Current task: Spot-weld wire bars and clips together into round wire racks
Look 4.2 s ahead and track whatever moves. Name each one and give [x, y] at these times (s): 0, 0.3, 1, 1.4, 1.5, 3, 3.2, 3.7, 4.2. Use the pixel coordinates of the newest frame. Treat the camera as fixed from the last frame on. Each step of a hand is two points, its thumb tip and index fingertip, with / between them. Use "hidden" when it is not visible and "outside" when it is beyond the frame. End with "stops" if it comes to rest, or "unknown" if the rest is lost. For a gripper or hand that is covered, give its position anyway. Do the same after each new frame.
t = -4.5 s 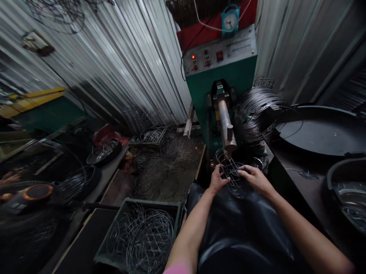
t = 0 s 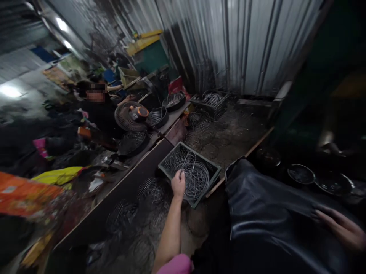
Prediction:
round wire rack with parallel bars: [194, 180] [259, 174] [322, 198] [319, 197] [325, 202] [317, 206] [304, 198] [305, 191] [363, 240]
left hand: [186, 174]/[188, 170] [253, 204]/[264, 196] [289, 173]/[281, 168] [292, 177]/[280, 170] [301, 180]/[288, 172] [286, 179]/[277, 173] [274, 175]/[267, 169] [276, 171]/[267, 165] [304, 186]/[309, 192]

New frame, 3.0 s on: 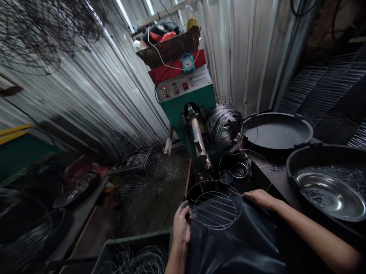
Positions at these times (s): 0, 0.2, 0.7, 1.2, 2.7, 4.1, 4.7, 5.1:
round wire rack with parallel bars: [214, 207] [208, 208] [205, 202] [236, 209] [234, 209] hidden [214, 214] [212, 219]
single wire ring: [245, 172] [234, 161] [257, 183] [261, 197] [235, 204] [216, 202] [212, 205] [210, 211]
left hand: [191, 205]/[188, 202] [184, 207]/[182, 204] [183, 204]/[180, 201] [203, 199]/[210, 199] [203, 199]/[209, 203] unknown
right hand: [246, 197]/[244, 199] [249, 203]/[248, 207] [267, 178]/[262, 172] [268, 163]/[262, 156] [251, 178]/[252, 178] [242, 213]/[237, 210] [226, 215]/[227, 216] [224, 216]/[228, 218]

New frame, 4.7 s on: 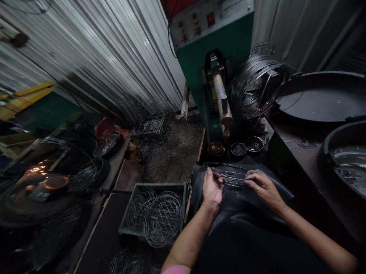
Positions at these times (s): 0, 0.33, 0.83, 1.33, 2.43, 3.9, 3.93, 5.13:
round wire rack with parallel bars: [232, 177] [229, 182] [236, 177] [239, 175] [235, 174] [236, 166] [236, 166] [231, 144]
single wire ring: [231, 170] [228, 175] [236, 171] [239, 167] [235, 164] [235, 157] [235, 157] [229, 138]
left hand: [209, 167]/[214, 170] [214, 175]/[211, 174] [225, 186]/[221, 168] [224, 179]/[222, 170] [224, 171]/[221, 159] [223, 168]/[224, 162] [223, 168]/[225, 162] [223, 150]/[222, 145]
right hand: [245, 180]/[245, 181] [243, 180]/[245, 183] [255, 173]/[259, 177] [260, 170]/[258, 169] [256, 173]/[256, 172] [247, 158]/[247, 161] [247, 158]/[247, 160] [238, 138]/[239, 141]

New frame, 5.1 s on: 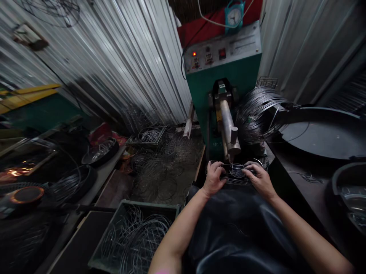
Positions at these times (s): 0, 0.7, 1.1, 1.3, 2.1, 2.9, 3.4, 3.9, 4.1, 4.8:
single wire ring: [233, 166] [233, 163] [234, 164] [233, 164] [233, 164] [236, 168] [239, 171] [237, 173] [235, 171] [234, 168]
left hand: [225, 177]/[225, 173] [223, 173]/[224, 169] [224, 173]/[224, 169] [224, 174]/[224, 170] [224, 173]/[224, 169] [231, 184]/[228, 175] [250, 185]/[242, 179] [236, 182]/[233, 179] [231, 177]/[228, 174] [229, 169]/[225, 169]
right hand: [243, 169]/[244, 171] [241, 163]/[242, 166] [241, 163]/[244, 166] [242, 164]/[244, 167] [241, 163]/[244, 166] [256, 174]/[257, 172] [257, 187]/[252, 184] [247, 188]/[243, 183] [244, 180]/[241, 180] [242, 174]/[240, 174]

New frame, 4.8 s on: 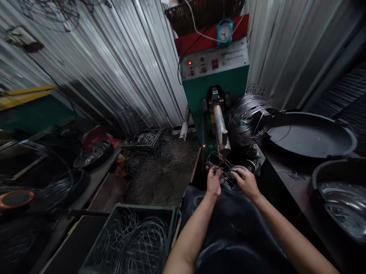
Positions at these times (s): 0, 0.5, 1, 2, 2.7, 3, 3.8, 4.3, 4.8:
left hand: [222, 168]/[219, 168] [214, 163]/[214, 166] [212, 164]/[213, 165] [234, 187]/[223, 172] [229, 179]/[217, 165] [220, 170]/[211, 164] [231, 183]/[219, 172] [234, 183]/[229, 180] [229, 178]/[224, 177]
right hand: [234, 172]/[232, 172] [236, 173]/[234, 174] [235, 173]/[234, 170] [238, 177]/[235, 177] [242, 179]/[240, 175] [237, 172]/[235, 174] [245, 179]/[244, 177] [242, 184]/[242, 183] [239, 179]/[235, 180]

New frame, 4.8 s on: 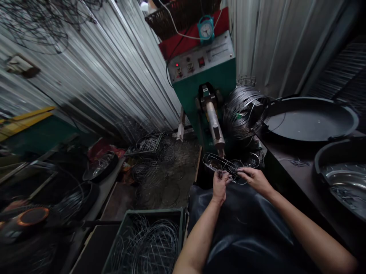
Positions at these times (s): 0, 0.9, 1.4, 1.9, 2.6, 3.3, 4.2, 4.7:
left hand: [228, 172]/[224, 172] [218, 165]/[220, 168] [213, 163]/[216, 165] [212, 161]/[215, 164] [240, 178]/[226, 166] [230, 174]/[220, 170] [219, 169]/[212, 168] [222, 171]/[214, 169]
right hand: [238, 172]/[234, 173] [241, 172]/[239, 172] [234, 163]/[236, 167] [231, 160]/[232, 164] [246, 173]/[246, 173] [241, 171]/[237, 171] [230, 166]/[229, 169] [233, 169]/[232, 170]

